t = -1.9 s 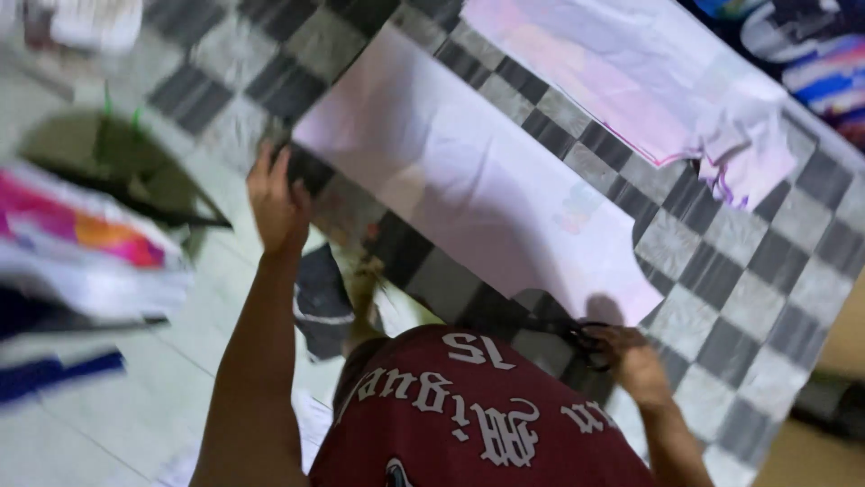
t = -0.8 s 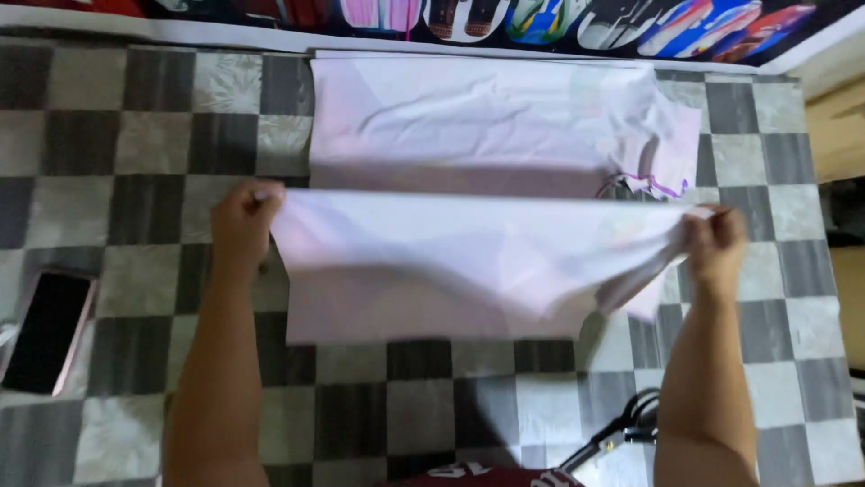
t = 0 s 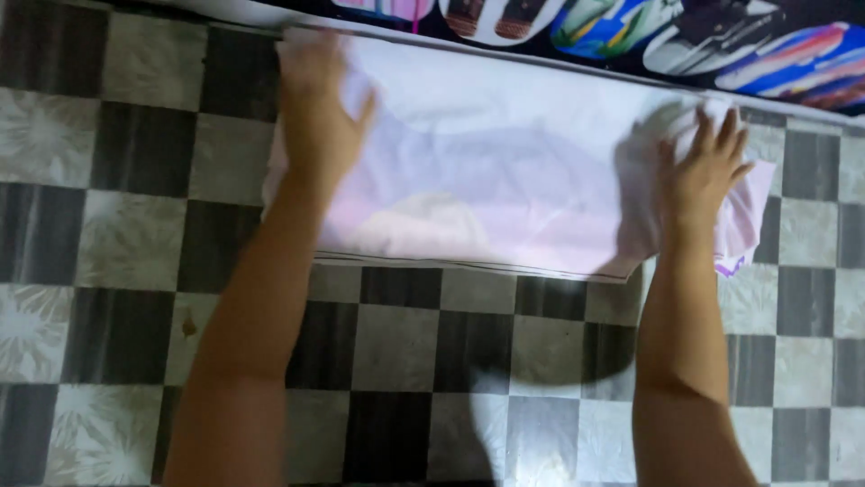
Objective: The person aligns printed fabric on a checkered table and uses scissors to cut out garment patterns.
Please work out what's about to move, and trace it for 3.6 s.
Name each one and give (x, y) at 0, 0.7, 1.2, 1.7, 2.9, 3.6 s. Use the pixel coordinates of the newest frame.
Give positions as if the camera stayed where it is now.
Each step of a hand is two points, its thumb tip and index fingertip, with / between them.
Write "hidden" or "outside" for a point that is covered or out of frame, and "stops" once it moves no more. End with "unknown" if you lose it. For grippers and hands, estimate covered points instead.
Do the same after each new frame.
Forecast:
cut pale pink fabric panel: (500, 162) (380, 187) stops
left hand: (367, 87)/(337, 33) outside outside outside outside outside
right hand: (667, 137)/(701, 114) (366, 447)/(360, 393) outside outside outside outside

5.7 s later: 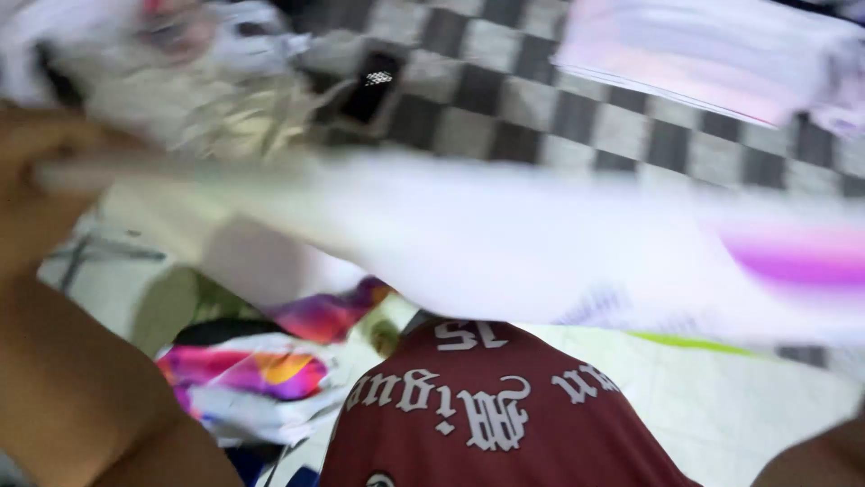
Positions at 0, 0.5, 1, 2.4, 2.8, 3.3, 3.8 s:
white fabric sheet with colorful wave print: (473, 237) (525, 199) (567, 168) (492, 130) stops
bundle of colorful printed fabric sheets: (250, 383) (250, 383) (250, 383) (250, 383) (250, 383) (134, 438) outside

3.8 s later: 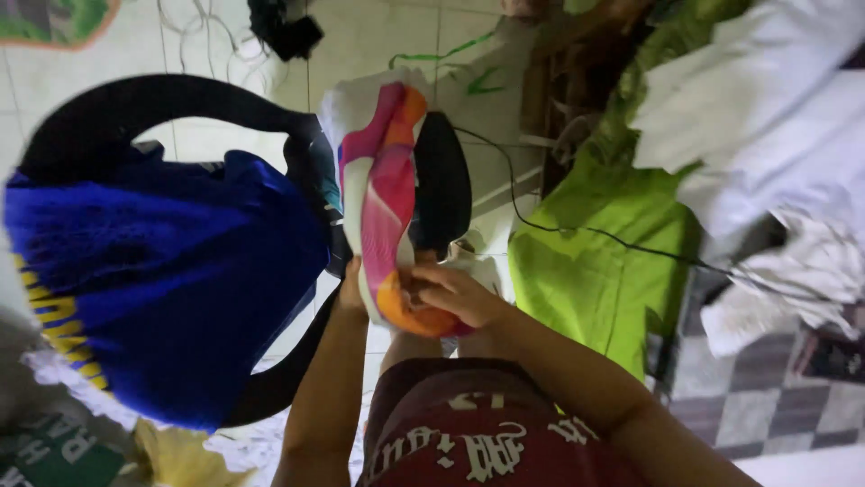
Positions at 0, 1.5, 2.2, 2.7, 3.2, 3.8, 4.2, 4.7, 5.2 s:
bundle of colorful printed fabric sheets: (385, 203) outside outside outside stops
left hand: (386, 222)/(423, 233) outside outside (763, 242)/(829, 192) outside outside outside outside outside
right hand: (417, 302)/(407, 276) outside outside (652, 427)/(654, 394) outside outside outside outside outside

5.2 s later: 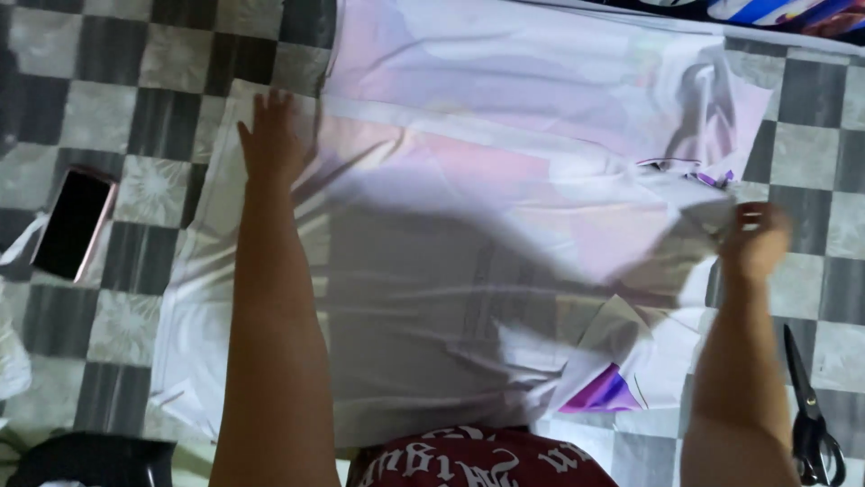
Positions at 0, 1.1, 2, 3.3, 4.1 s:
white fabric sheet with colorful wave print: (432, 271) (422, 258) (429, 304) (443, 265) (426, 334)
left hand: (310, 134)/(291, 92) (308, 294)/(283, 264) (246, 367)/(211, 339) (262, 76)/(272, 49) (97, 188)/(101, 184)
right hand: (743, 209)/(742, 209) (588, 310)/(593, 290) (621, 460)/(654, 444) (700, 140)/(690, 104) (850, 359)/(846, 357)

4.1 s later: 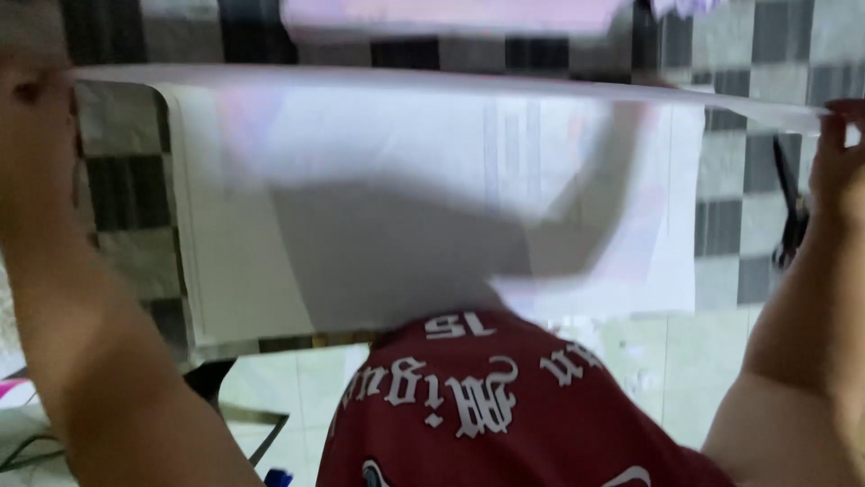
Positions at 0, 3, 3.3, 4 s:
white fabric sheet with colorful wave print: (439, 189) hidden (437, 188) (431, 157)

